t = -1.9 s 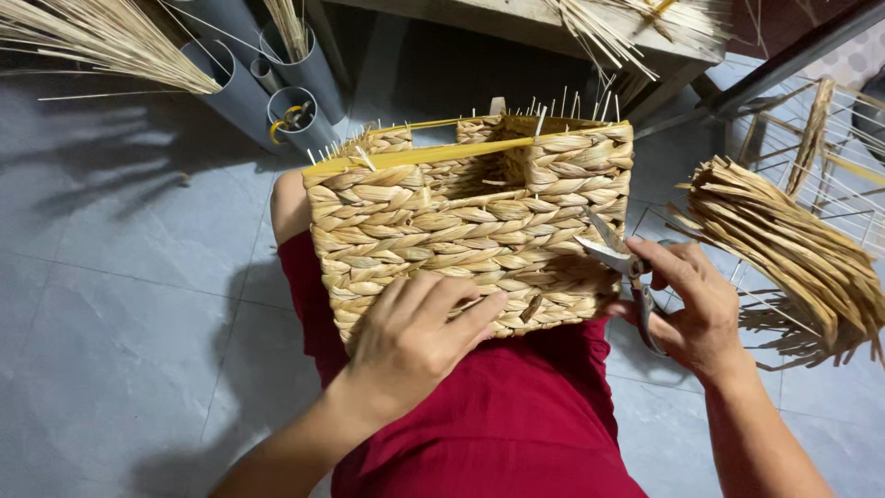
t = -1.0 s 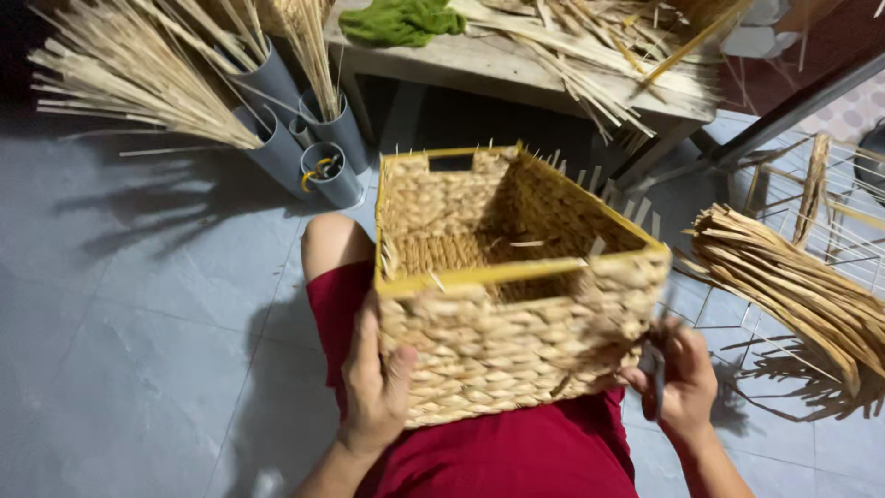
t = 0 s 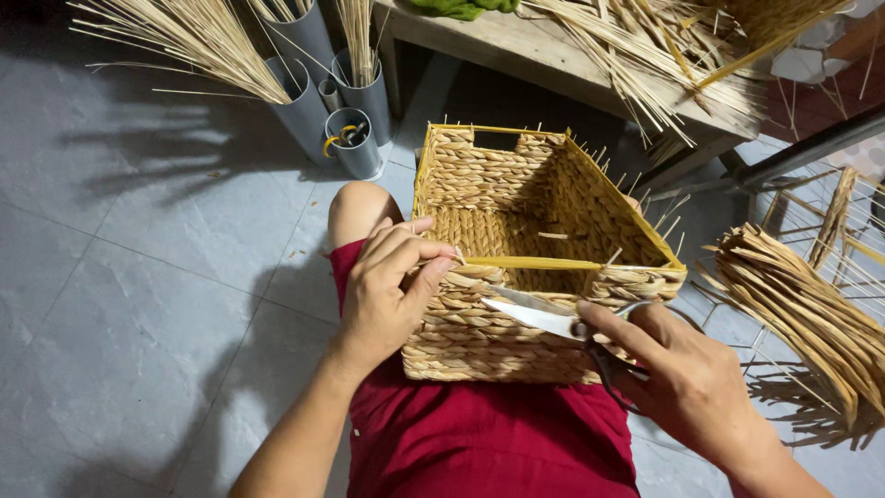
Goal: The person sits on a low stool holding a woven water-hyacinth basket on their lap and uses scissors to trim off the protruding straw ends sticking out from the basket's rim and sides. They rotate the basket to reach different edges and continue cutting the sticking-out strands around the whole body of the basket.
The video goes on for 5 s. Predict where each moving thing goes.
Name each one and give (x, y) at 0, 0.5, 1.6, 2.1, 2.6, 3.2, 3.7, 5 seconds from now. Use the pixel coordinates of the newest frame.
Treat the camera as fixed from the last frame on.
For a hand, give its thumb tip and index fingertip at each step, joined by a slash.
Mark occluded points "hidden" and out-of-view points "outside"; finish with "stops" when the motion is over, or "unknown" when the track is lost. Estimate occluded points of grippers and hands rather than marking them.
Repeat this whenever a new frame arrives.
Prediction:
metal scissors: (581, 329) (552, 298) (554, 329) (528, 335) (546, 354) (699, 371) (686, 349) (653, 362)
left hand: (447, 261)/(445, 253) (445, 258)/(446, 251) (454, 257)/(459, 249) (441, 256)/(446, 246) (460, 248)/(473, 242) (477, 249)/(469, 209) (606, 259)/(595, 252) (604, 231)/(621, 197)
right hand: (608, 360)/(587, 304) (589, 341)/(551, 267) (594, 363)/(552, 327) (583, 359)/(518, 354) (595, 380)/(533, 368) (685, 426)/(691, 353) (683, 413)/(696, 331) (668, 377)/(671, 328)

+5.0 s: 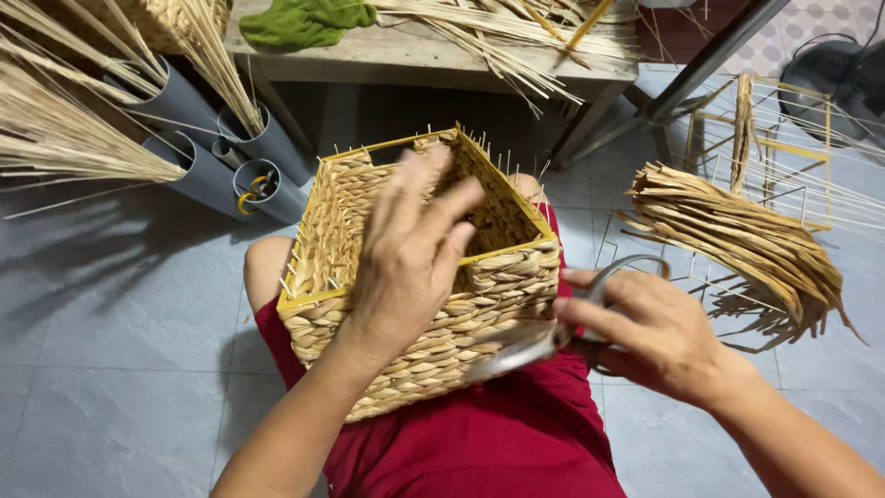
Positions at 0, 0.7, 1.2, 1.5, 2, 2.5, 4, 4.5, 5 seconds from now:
woven water-hyacinth basket: (429, 274) (425, 269) (427, 277) (425, 273) (422, 276) (420, 274) (410, 235) (400, 216) (389, 216)
metal scissors: (559, 336) (518, 321) (506, 317) (550, 343) (583, 322) (563, 333) (594, 245) (587, 238) (387, 306)
left hand: (463, 229)/(465, 192) (510, 268)/(494, 255) (502, 259)/(505, 230) (512, 245)/(504, 245) (507, 252)/(505, 246) (514, 237)/(500, 237) (228, 173)/(254, 183) (286, 309)/(269, 295) (300, 314)/(292, 310)
right hand: (581, 344)/(561, 300) (555, 331)/(509, 303) (537, 317)/(507, 292) (552, 352)/(551, 307) (555, 348)/(573, 298) (536, 347)/(560, 297) (573, 257)/(591, 227) (559, 263)/(577, 226) (422, 321)/(386, 286)

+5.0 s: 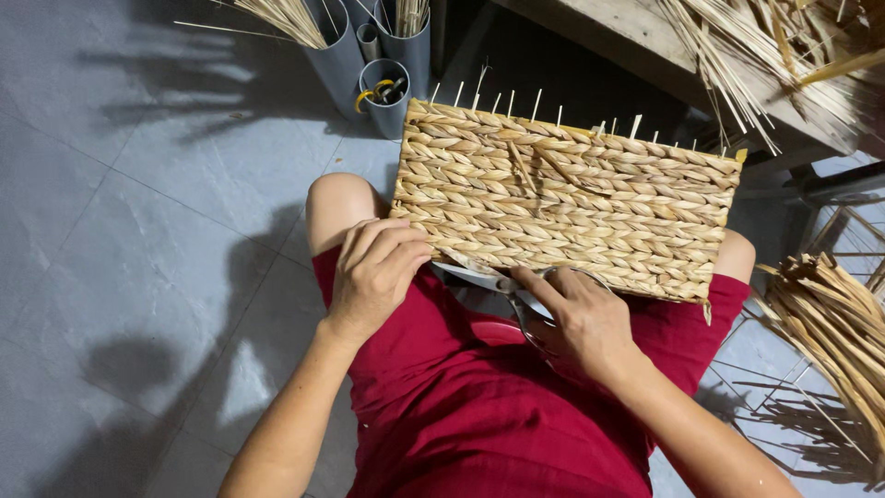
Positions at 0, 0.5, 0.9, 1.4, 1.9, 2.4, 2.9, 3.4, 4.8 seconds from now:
metal scissors: (505, 285) (502, 286) (529, 271) (480, 249) (515, 268) (558, 259) (528, 252) (546, 264) (566, 203)
left hand: (424, 257)/(421, 251) (395, 225)/(388, 222) (434, 224)/(431, 216) (423, 218)/(417, 214) (425, 200)/(422, 194) (481, 212)/(477, 210) (473, 205)/(469, 202) (447, 175)/(446, 168) (485, 110)/(488, 104)
right hand: (530, 315)/(517, 268) (529, 318)/(513, 267) (545, 311)/(539, 255) (507, 290)/(491, 230) (536, 308)/(528, 252) (573, 298)/(570, 241) (543, 292)/(540, 235) (569, 300)/(563, 244) (588, 249)/(594, 197)

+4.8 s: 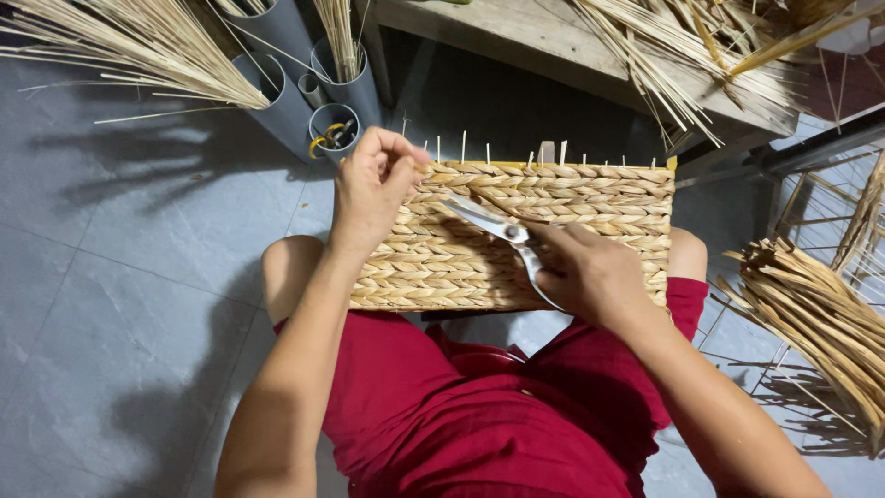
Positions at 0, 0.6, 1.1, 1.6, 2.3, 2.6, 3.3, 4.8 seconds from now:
metal scissors: (514, 232) (544, 219) (521, 221) (697, 206) (681, 260) (677, 274) (570, 250) (615, 210)
left hand: (416, 157)/(418, 151) (460, 182)/(460, 175) (454, 161)/(457, 157) (320, 180)/(284, 146) (331, 229)/(322, 199) (349, 240)/(321, 217) (492, 213)/(491, 209) (527, 255)/(548, 218)
right hand: (544, 274)/(540, 223) (568, 258)/(559, 202) (548, 258)/(538, 203) (672, 225)/(706, 196) (657, 270)/(688, 245) (649, 290)/(691, 256) (590, 293)/(589, 233) (630, 264)/(632, 193)

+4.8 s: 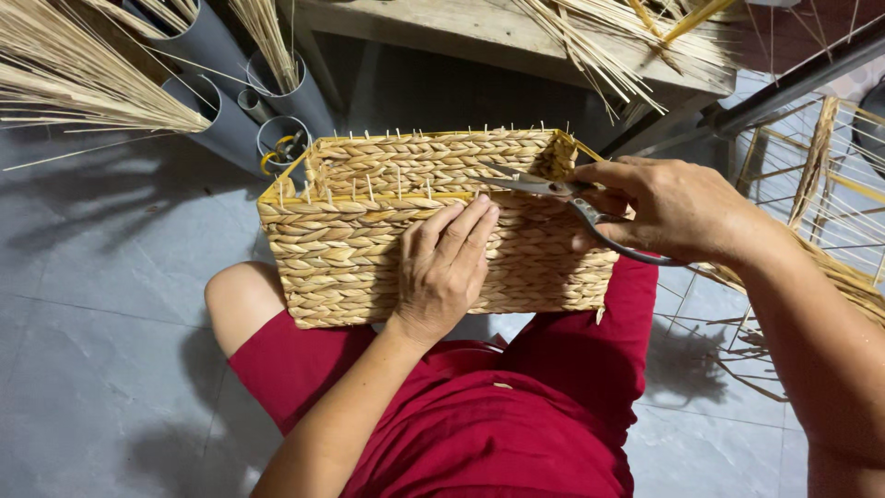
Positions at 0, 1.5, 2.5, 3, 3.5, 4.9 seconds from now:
metal scissors: (561, 190) (519, 191) (490, 181) (468, 184) (456, 185) (416, 180)
left hand: (481, 246)/(493, 206) (427, 248)/(429, 215) (408, 237)/(404, 203) (410, 236)/(408, 206) (410, 237)/(409, 207) (365, 232)/(351, 200)
right hand: (581, 242)/(576, 171) (531, 255)/(536, 183) (504, 245)/(498, 174) (495, 218)/(475, 172) (470, 248)/(471, 174) (431, 228)/(427, 168)

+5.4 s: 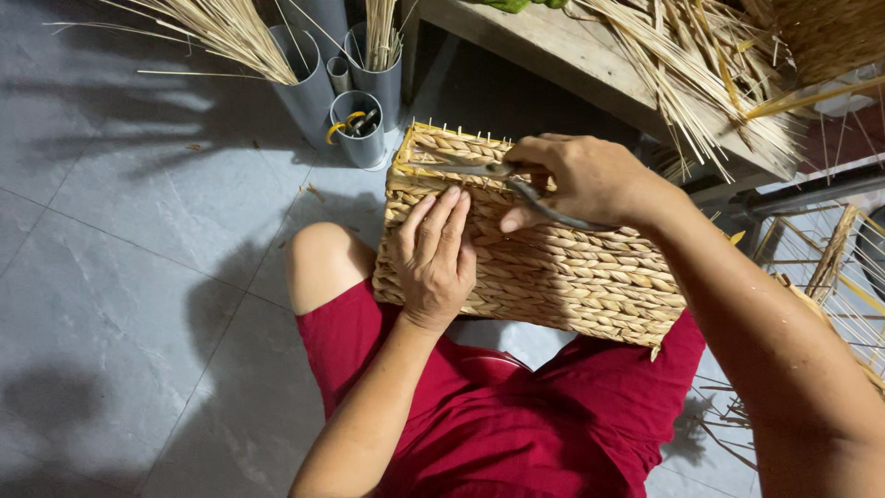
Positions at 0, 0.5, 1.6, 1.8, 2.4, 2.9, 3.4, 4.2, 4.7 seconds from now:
woven water-hyacinth basket: (535, 241) (534, 238) (508, 244) (533, 249) (549, 251) (551, 247) stops
metal scissors: (498, 170) (480, 173) (706, 346) (672, 321) (673, 304) (679, 297) (523, 298) (471, 245) (510, 264)
left hand: (455, 234)/(464, 194) (457, 232)/(461, 198) (415, 224)/(404, 190) (381, 194)/(374, 162) (638, 254)/(656, 234) (611, 227)/(614, 220) (400, 178)/(411, 162) (420, 187)/(407, 181) (447, 192)/(450, 167)
right hand: (505, 233)/(512, 166) (492, 223)/(492, 158) (675, 339)/(713, 316) (636, 336)/(681, 308) (673, 343)/(696, 300) (680, 333)/(705, 294) (545, 309)/(545, 268) (497, 263)/(484, 218) (530, 285)/(531, 242)

